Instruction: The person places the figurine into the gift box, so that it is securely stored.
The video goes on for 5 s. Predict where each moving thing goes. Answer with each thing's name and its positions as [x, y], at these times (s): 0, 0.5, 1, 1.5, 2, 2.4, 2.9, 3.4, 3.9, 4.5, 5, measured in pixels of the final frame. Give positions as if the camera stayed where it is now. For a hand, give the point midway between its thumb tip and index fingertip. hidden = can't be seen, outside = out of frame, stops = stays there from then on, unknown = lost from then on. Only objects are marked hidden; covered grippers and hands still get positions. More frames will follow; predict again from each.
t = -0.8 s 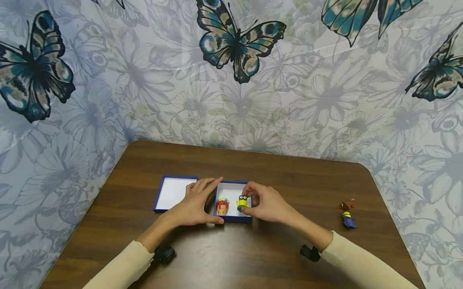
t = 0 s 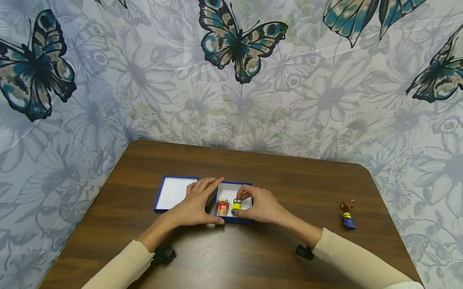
right hand: [231, 207] [230, 207] [230, 209] [230, 210] [231, 203] [243, 199] [263, 200] [282, 201] [298, 209] [320, 211] [334, 214]

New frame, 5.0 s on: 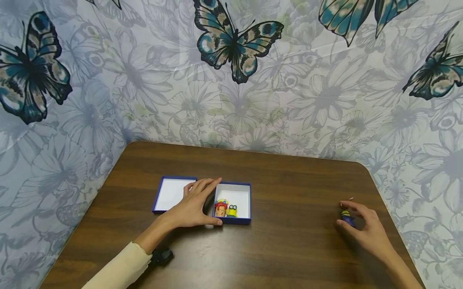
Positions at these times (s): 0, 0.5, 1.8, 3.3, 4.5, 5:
minion figurine in purple cape: [347, 218] [348, 220] [348, 219] [340, 214] [321, 212] [313, 212]
right hand: [333, 213] [337, 215] [339, 218] [336, 215] [318, 213] [309, 212]

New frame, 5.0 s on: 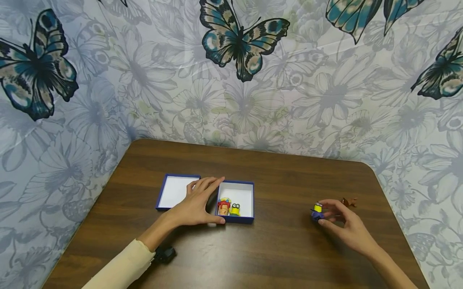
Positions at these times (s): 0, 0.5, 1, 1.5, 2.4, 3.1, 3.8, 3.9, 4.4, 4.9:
minion figurine in purple cape: [317, 212] [308, 210] [298, 211] [290, 210] [279, 208] [268, 211] [258, 209] [256, 209] [250, 206] [246, 207]
right hand: [313, 212] [304, 210] [295, 211] [286, 210] [276, 209] [265, 211] [253, 208] [252, 208] [245, 205] [241, 206]

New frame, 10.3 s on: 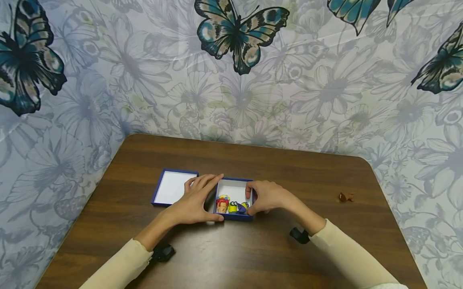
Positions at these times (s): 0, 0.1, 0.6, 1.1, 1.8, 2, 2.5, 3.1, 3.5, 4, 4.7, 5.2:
right hand: [241, 206] [240, 205] [237, 204] [238, 206] [248, 193] [257, 191] [285, 188] [318, 187] [332, 189] [345, 195] stops

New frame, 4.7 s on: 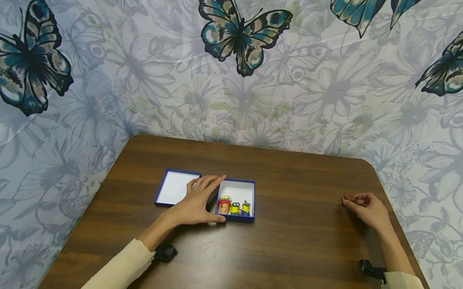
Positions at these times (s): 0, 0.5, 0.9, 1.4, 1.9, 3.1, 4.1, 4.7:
small brown animal figurine: [350, 200] [352, 201] [354, 200] [352, 196] [354, 195] [343, 195] [328, 192] [318, 188]
right hand: [345, 199] [348, 201] [348, 201] [346, 197] [344, 194] [336, 193] [321, 193] [311, 189]

